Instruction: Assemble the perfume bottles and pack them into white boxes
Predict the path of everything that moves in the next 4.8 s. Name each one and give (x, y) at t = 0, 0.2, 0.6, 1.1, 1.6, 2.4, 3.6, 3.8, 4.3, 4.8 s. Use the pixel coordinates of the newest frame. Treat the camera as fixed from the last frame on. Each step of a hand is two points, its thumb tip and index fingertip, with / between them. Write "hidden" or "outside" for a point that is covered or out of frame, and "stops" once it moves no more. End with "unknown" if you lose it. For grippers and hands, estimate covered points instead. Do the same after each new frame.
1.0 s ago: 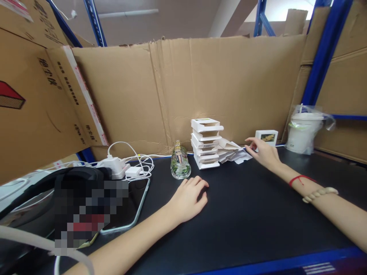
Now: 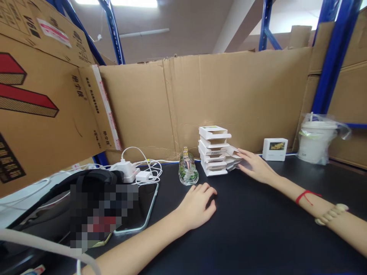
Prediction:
white box with flower picture: (213, 132) (213, 132) (213, 132) (213, 132) (211, 132) (196, 170) (207, 164) (208, 163) (212, 162) (211, 160)
left hand: (212, 201)/(216, 198) (212, 202)/(216, 198) (212, 202)/(216, 197) (213, 202)/(215, 196) (213, 201)/(216, 195) (186, 168)/(193, 166) (209, 185)/(208, 167) (205, 185)/(206, 165) (199, 177)/(199, 168) (198, 177)/(203, 167)
right hand: (238, 164)/(234, 156) (238, 164)/(233, 157) (234, 157)/(232, 153) (223, 151)/(218, 139) (220, 152)/(214, 145) (216, 197)/(215, 180) (221, 182)/(214, 166) (222, 183)/(216, 164) (227, 190)/(223, 156) (223, 183)/(219, 158)

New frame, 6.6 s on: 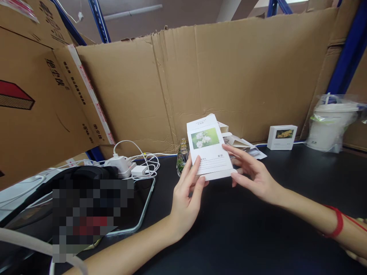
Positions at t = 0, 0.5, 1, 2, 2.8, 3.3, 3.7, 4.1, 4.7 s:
left hand: (202, 179)/(199, 158) (204, 180)/(200, 158) (203, 179)/(197, 156) (203, 180)/(206, 169) (209, 187)/(211, 170) (212, 189)/(210, 174) (205, 182)/(214, 172) (207, 184)/(215, 174) (210, 185)/(217, 179)
right hand: (229, 173)/(220, 146) (228, 173)/(219, 148) (226, 177)/(219, 142) (232, 183)/(215, 146) (230, 179)/(216, 143) (230, 181)/(215, 146) (231, 182)/(217, 146) (230, 183)/(218, 148) (230, 180)/(217, 148)

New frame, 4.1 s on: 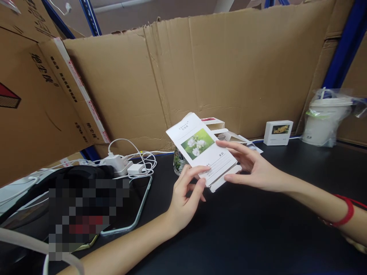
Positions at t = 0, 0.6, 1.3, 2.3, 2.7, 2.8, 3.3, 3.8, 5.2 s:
white box with flower picture: (202, 151) (202, 151) (205, 156) (206, 153) (208, 153) (207, 153) (204, 147) (190, 159) (195, 160)
left hand: (202, 180)/(210, 170) (205, 182)/(212, 175) (215, 190)/(205, 180) (206, 186)/(208, 167) (212, 190)/(209, 169) (211, 189)/(210, 169) (207, 181)/(206, 162) (210, 178)/(201, 166) (225, 220)/(229, 222)
right hand: (225, 179)/(213, 144) (225, 176)/(212, 144) (223, 193)/(220, 162) (227, 180)/(220, 156) (225, 186)/(221, 157) (225, 184)/(221, 157) (224, 172)/(218, 165) (222, 191)/(213, 194) (233, 152)/(234, 141)

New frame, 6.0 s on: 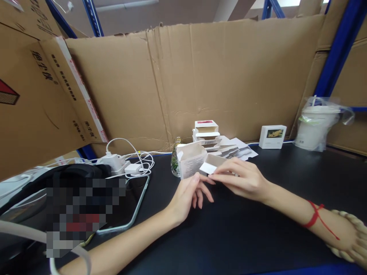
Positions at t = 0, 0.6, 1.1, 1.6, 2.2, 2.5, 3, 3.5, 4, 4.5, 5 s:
plain white cardboard insert: (214, 164) (212, 190) (216, 201) (215, 199) (215, 184) (215, 185) (214, 185) (213, 185) (213, 184) (214, 181) (224, 179)
left hand: (203, 171)/(214, 185) (202, 168)/(207, 197) (207, 178)/(207, 190) (206, 172)/(208, 186) (203, 181)/(211, 201) (203, 183)/(211, 200) (202, 182)/(212, 196) (203, 181)/(212, 195) (202, 180)/(212, 194) (196, 171)/(215, 191) (227, 217)/(222, 216)
right hand: (221, 176)/(212, 178) (215, 218)/(206, 221) (228, 214)/(208, 189) (224, 216)/(203, 174) (218, 199)/(206, 164) (218, 198)/(205, 165) (218, 202)/(204, 165) (219, 206)/(203, 167) (218, 203)/(203, 166) (220, 197)/(205, 161) (221, 190)/(208, 172)

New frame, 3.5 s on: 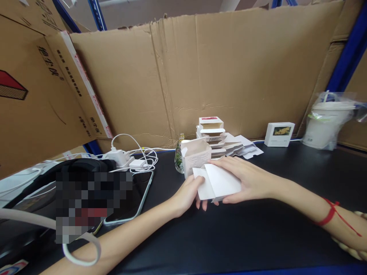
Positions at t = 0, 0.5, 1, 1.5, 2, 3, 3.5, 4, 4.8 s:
white box with flower picture: (196, 157) (196, 157) (196, 157) (196, 157) (196, 157) (211, 162) (213, 163) (211, 166) (215, 172)
plain white cardboard insert: (218, 182) (218, 181) (219, 178) (230, 175) (238, 161) (253, 159) (251, 165) (253, 170) (244, 150)
left hand: (207, 177)/(216, 192) (207, 177)/(216, 190) (200, 167)/(220, 188) (231, 213)/(226, 212) (225, 200)/(227, 194) (205, 178)/(212, 160) (206, 179)/(212, 170) (208, 183)/(213, 166) (213, 190)/(220, 191)
right hand: (224, 202)/(207, 163) (222, 200)/(207, 163) (225, 194)/(210, 158) (227, 186)/(213, 168) (238, 162)/(219, 159) (270, 139)/(229, 140) (266, 149)/(230, 159) (267, 155)/(247, 172) (231, 153)/(230, 148)

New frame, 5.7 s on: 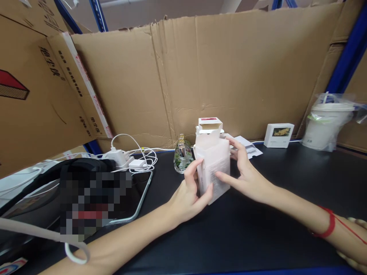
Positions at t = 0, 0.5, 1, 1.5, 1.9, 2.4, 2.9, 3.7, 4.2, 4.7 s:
white box with flower picture: (214, 170) (214, 173) (212, 172) (214, 168) (255, 163) (259, 164) (251, 166) (256, 159) (248, 160) (241, 162)
glass perfume bottle: (183, 160) (183, 160) (183, 160) (183, 160) (183, 160) (184, 161) (184, 160) (199, 171) (193, 168) (182, 157)
left hand: (210, 188)/(202, 161) (201, 176)/(207, 160) (198, 175)/(203, 162) (204, 173)/(192, 149) (191, 166)/(189, 155) (182, 164)/(175, 154) (177, 169)/(173, 157) (201, 179)/(193, 174) (192, 171)/(191, 160) (189, 158)/(181, 152)
right hand: (215, 175)/(223, 140) (217, 172)/(211, 158) (218, 173)/(218, 160) (215, 174)/(219, 147) (237, 143)/(222, 160) (237, 153)/(232, 161) (234, 152)/(228, 163) (238, 149)/(234, 158) unknown

